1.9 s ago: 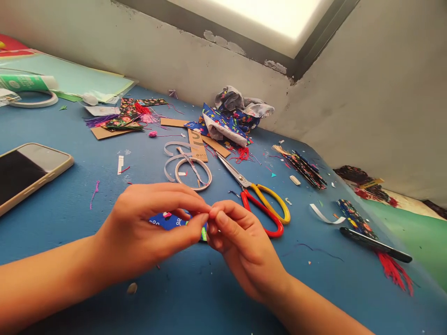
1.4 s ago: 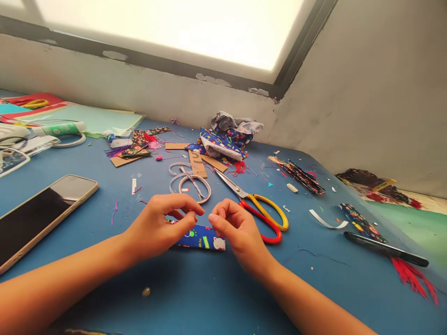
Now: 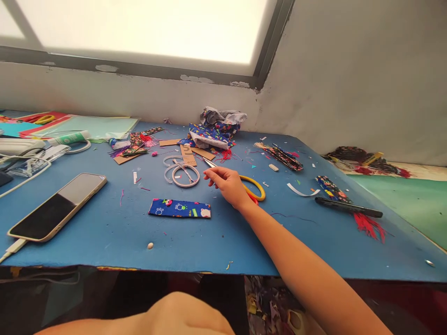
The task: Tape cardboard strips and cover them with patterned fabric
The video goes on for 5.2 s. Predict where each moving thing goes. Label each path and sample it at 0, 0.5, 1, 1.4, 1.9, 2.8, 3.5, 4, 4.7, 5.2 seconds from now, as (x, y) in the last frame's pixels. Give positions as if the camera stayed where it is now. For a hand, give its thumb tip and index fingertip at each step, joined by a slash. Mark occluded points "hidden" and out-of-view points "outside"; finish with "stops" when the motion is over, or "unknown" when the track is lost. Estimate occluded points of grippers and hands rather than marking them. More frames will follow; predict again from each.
right hand: (206, 171)/(204, 176) (204, 174)/(202, 179) (201, 176)/(200, 179) (194, 188)/(199, 183) (190, 196)/(196, 186) (188, 196)/(191, 185) (190, 193)/(193, 186) (191, 194)/(193, 185) (191, 193)/(193, 184) (194, 190)/(196, 182)

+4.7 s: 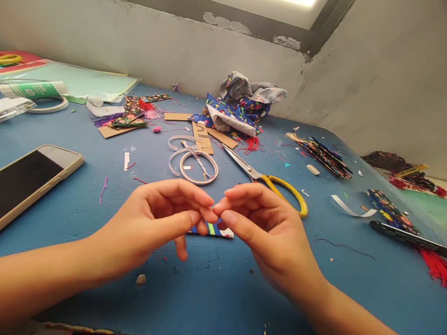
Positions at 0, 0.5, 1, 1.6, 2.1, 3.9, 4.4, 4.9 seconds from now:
left hand: (207, 214)/(212, 208) (212, 213)/(215, 198) (206, 200)/(219, 196) outside (98, 292)/(111, 282) unknown
right hand: (221, 212)/(230, 197) (228, 207)/(234, 194) (240, 188)/(237, 183) (274, 242)/(243, 228) (330, 280)/(307, 258) unknown

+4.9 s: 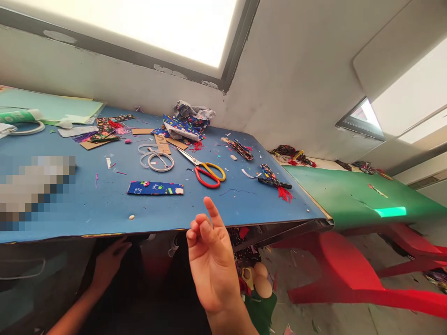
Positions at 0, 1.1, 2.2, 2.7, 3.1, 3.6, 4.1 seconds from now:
left hand: (130, 239)/(131, 236) (129, 267)/(137, 256) (166, 290)/(162, 275) (164, 292)/(168, 286) (150, 297)/outside (152, 303)/(121, 316) (167, 283)/(157, 267)
right hand: (202, 223)/(209, 201) (195, 252)/(209, 232) (181, 284)/(210, 244) (175, 287)/(208, 274) (166, 326)/(196, 316) (176, 321)/(209, 276) (188, 294)/(210, 259)

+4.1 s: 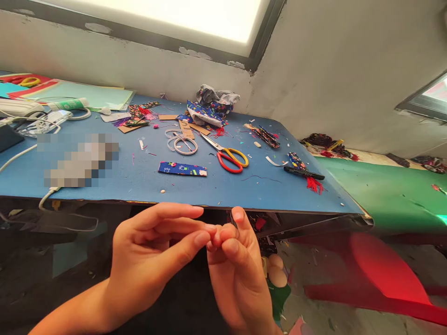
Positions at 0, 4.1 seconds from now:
left hand: (206, 231)/(202, 212) (100, 154)/(61, 133)

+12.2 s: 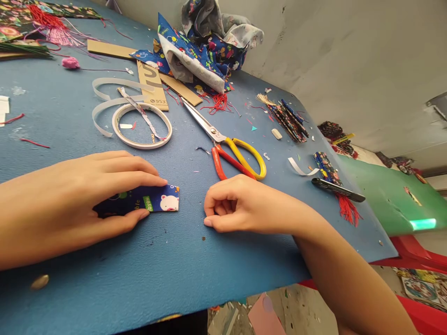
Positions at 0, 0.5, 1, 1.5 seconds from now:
right hand: (209, 224)/(217, 226) (214, 225)/(208, 222) (209, 226)/(211, 230) (213, 224)/(214, 231)

